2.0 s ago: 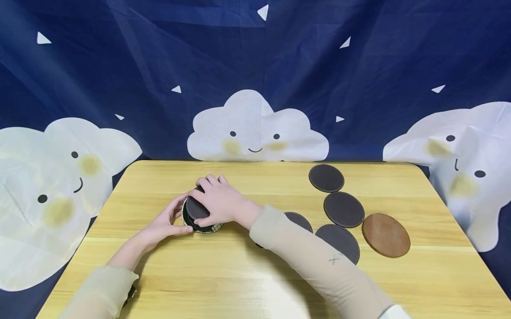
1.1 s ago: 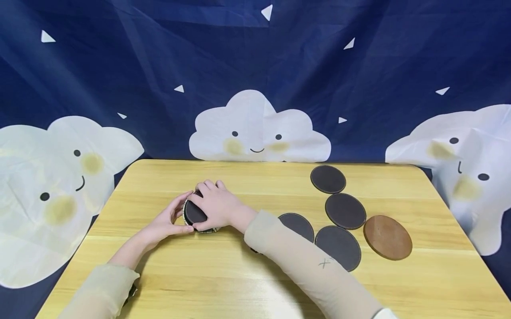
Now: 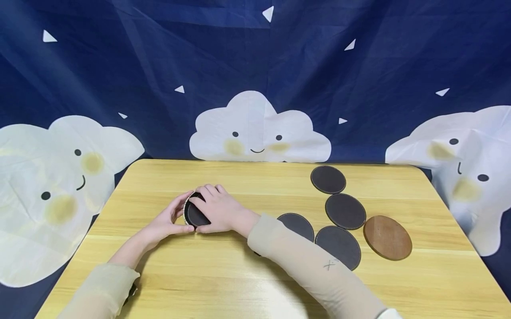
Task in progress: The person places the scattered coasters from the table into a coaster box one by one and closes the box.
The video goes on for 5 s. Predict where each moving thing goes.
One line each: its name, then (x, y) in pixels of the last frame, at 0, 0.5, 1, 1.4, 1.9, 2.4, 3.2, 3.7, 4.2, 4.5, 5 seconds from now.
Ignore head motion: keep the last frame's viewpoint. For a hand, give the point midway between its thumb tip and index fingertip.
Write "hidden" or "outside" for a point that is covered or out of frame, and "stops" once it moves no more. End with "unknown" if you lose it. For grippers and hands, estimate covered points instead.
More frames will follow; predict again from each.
black round coaster: (295, 228) (295, 228) (295, 228) (295, 228) (295, 228) (295, 228) (297, 237) (297, 238) (297, 237) (296, 235) (288, 224)
right hand: (191, 216) (196, 216) (211, 217) (225, 218) (246, 222) (257, 228) (275, 238) (276, 238) (276, 237) (276, 236) (268, 226)

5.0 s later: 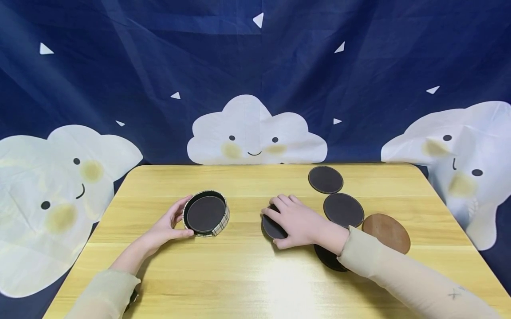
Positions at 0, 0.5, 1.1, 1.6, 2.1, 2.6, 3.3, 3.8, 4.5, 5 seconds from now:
black round coaster: (281, 223) (265, 213) (240, 206) (223, 205) (208, 204) (204, 208) (201, 211) stops
right hand: (266, 228) (251, 218) (226, 211) (211, 210) (197, 209) (191, 214) (188, 217) stops

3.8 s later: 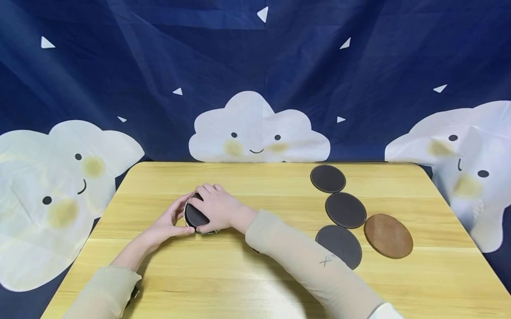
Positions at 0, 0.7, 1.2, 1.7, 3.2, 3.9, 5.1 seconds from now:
right hand: (190, 217) (190, 216) (190, 216) (194, 213) (267, 181) (297, 179) (312, 176)

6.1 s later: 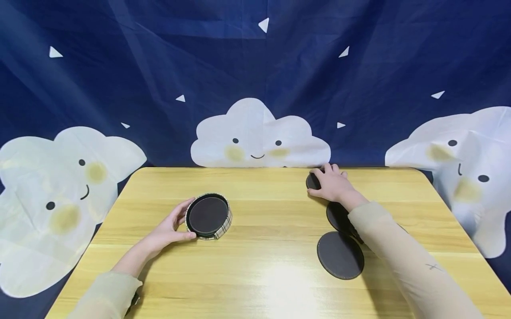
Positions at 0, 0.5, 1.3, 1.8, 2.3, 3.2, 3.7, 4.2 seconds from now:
black round coaster: (322, 182) (313, 181) (288, 183) (271, 186) (255, 193) (230, 204) (221, 207) (210, 212)
right hand: (308, 180) (300, 181) (275, 183) (258, 188) (240, 197) (215, 210) (206, 214) (197, 219)

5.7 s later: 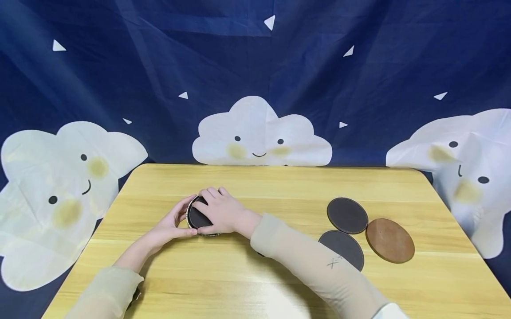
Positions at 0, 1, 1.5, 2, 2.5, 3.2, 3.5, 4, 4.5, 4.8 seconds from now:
right hand: (193, 219) (201, 219) (221, 218) (252, 221) (282, 226) (312, 237) (317, 242) (321, 249) (324, 253) (323, 255)

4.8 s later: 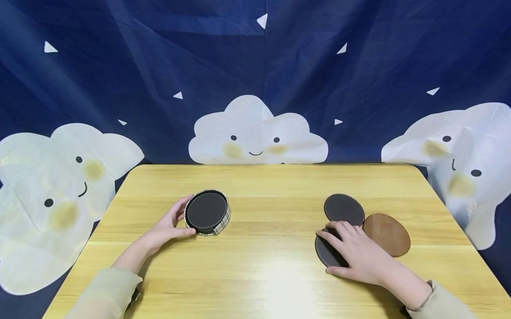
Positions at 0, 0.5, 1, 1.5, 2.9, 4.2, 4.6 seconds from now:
black round coaster: (338, 249) (337, 249) (333, 244) (326, 228) (289, 204) (227, 197) (217, 199)
right hand: (321, 251) (320, 252) (316, 248) (311, 232) (275, 207) (213, 204) (203, 206)

